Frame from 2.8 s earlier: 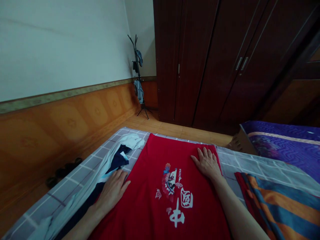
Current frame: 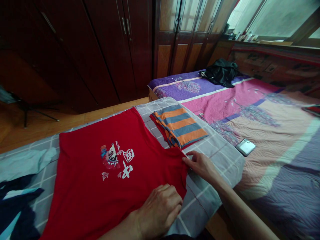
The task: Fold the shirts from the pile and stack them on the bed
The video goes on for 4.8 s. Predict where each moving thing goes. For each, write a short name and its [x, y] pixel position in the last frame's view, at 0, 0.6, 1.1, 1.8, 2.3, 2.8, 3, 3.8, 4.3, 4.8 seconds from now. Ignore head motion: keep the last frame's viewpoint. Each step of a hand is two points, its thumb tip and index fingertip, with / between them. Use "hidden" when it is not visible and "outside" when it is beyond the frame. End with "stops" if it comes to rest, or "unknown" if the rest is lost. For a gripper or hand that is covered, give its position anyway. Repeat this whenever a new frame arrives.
left hand: [178, 207]/[180, 205] [176, 183]/[179, 175] [156, 163]/[153, 151] [150, 170]/[150, 147] [140, 167]/[149, 154] [144, 169]/[149, 155] [141, 176]/[148, 153] [147, 190]/[144, 183] outside outside
right hand: [185, 158]/[187, 157] [185, 160]/[182, 151] [171, 194]/[161, 182] [173, 198]/[164, 197] [169, 205]/[162, 204] [168, 198]/[167, 202] [161, 180]/[157, 179] [150, 167]/[142, 155] [137, 197]/[123, 179] outside

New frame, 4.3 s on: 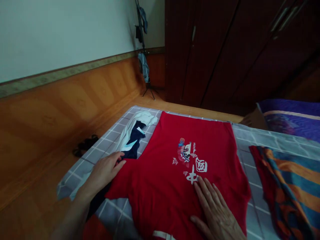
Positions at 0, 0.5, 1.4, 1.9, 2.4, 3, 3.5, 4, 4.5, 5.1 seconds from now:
left hand: [125, 160]/[127, 156] [119, 177]/[117, 177] [118, 168]/[118, 169] [125, 167]/[123, 164] [129, 175]/[126, 173] [132, 164]/[131, 168] [147, 169]/[144, 173] [130, 209]/[141, 201] [131, 214]/[145, 205] [141, 190]/[145, 187]
right hand: [194, 213]/[196, 186] outside/[127, 207] outside/[124, 216] outside/[125, 217] outside/[126, 218] outside/[128, 223] [142, 223]/[143, 221] [154, 164]/[154, 161] [157, 158]/[156, 154] [160, 173]/[158, 158]

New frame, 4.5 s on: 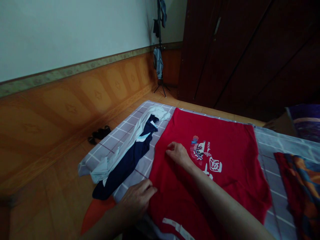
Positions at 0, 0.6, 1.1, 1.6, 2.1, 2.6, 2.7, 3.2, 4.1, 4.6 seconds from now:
red T-shirt with white Chinese characters: [204, 167] [203, 167] [204, 165] [205, 160] [202, 158] [205, 158] [207, 158] [211, 168] [202, 165] [204, 167]
left hand: [144, 199]/[157, 193] [154, 179]/[157, 177] [167, 166]/[173, 155] [177, 124]/[178, 120] [184, 115]/[179, 111] [223, 132]/[219, 122] [226, 134]/[221, 124] [186, 149]/[190, 143] [179, 177]/[183, 168] [170, 200]/[179, 184]
right hand: [169, 152]/[168, 149] [173, 167]/[171, 152] [182, 187]/[180, 168] [181, 186]/[180, 165] [182, 170]/[180, 164] [183, 171]/[179, 165] [183, 175]/[181, 166] [195, 173]/[192, 164] outside/[206, 218] outside

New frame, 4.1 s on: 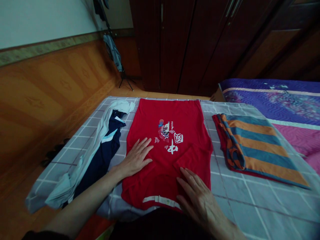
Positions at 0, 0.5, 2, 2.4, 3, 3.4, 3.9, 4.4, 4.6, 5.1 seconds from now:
red T-shirt with white Chinese characters: [168, 141] [168, 142] [168, 152] [168, 152] [169, 137] [169, 127] [169, 128] [170, 126] [169, 126] [167, 146]
left hand: [151, 159]/[153, 150] [145, 180]/[150, 164] [116, 208]/[141, 197] [118, 199]/[128, 197] unknown
right hand: [182, 194]/[175, 179] [208, 222]/[194, 198] [222, 233]/[209, 215] unknown

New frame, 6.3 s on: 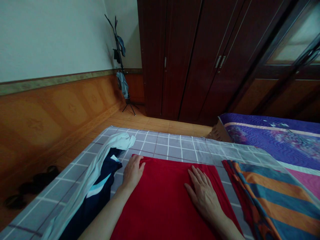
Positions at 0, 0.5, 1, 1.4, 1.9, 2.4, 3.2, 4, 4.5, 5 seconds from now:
red T-shirt with white Chinese characters: [173, 200] [174, 200] [173, 203] [172, 205] [170, 206] [171, 206] [172, 206] stops
left hand: [142, 163]/[144, 160] [158, 174]/[162, 167] [165, 189]/[167, 169] [162, 188]/[165, 170] [162, 188]/[163, 169] [164, 191]/[162, 169] outside/[168, 206] outside/[166, 209] [132, 236]/[133, 199] [139, 219]/[138, 186]
right hand: [187, 184]/[189, 171] [186, 184]/[189, 170] [179, 188]/[180, 173] [180, 186]/[183, 169] [174, 206]/[176, 182] [179, 219]/[182, 193] outside/[185, 210] outside/[170, 218] outside/[220, 226] [207, 233]/[212, 204]

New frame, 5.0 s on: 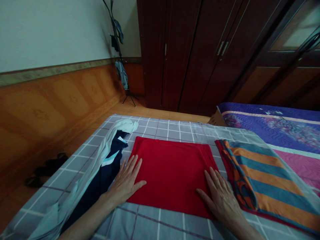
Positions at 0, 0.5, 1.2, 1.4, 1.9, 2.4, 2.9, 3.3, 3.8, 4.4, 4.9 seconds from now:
red T-shirt with white Chinese characters: [172, 173] [172, 174] [174, 175] [172, 175] [171, 176] [169, 175] [171, 172] [172, 173] [172, 173] [173, 174] [164, 171]
left hand: [146, 181]/[143, 159] [145, 156]/[141, 142] [174, 159]/[171, 145] [200, 170]/[200, 155] [162, 154]/[160, 142] [159, 155]/[156, 143] [173, 178]/[178, 162] [163, 198]/[165, 173] [139, 198]/[141, 174] [137, 167]/[137, 154] [126, 155]/[137, 152]
right hand: [198, 188]/[204, 170] [194, 176]/[199, 161] [194, 176]/[198, 161] [195, 176]/[198, 161] [194, 176]/[198, 161] [176, 160]/[180, 147] [176, 184]/[174, 166] [193, 197]/[197, 176] [217, 206]/[224, 186] [217, 191]/[225, 200] [190, 164]/[192, 157]

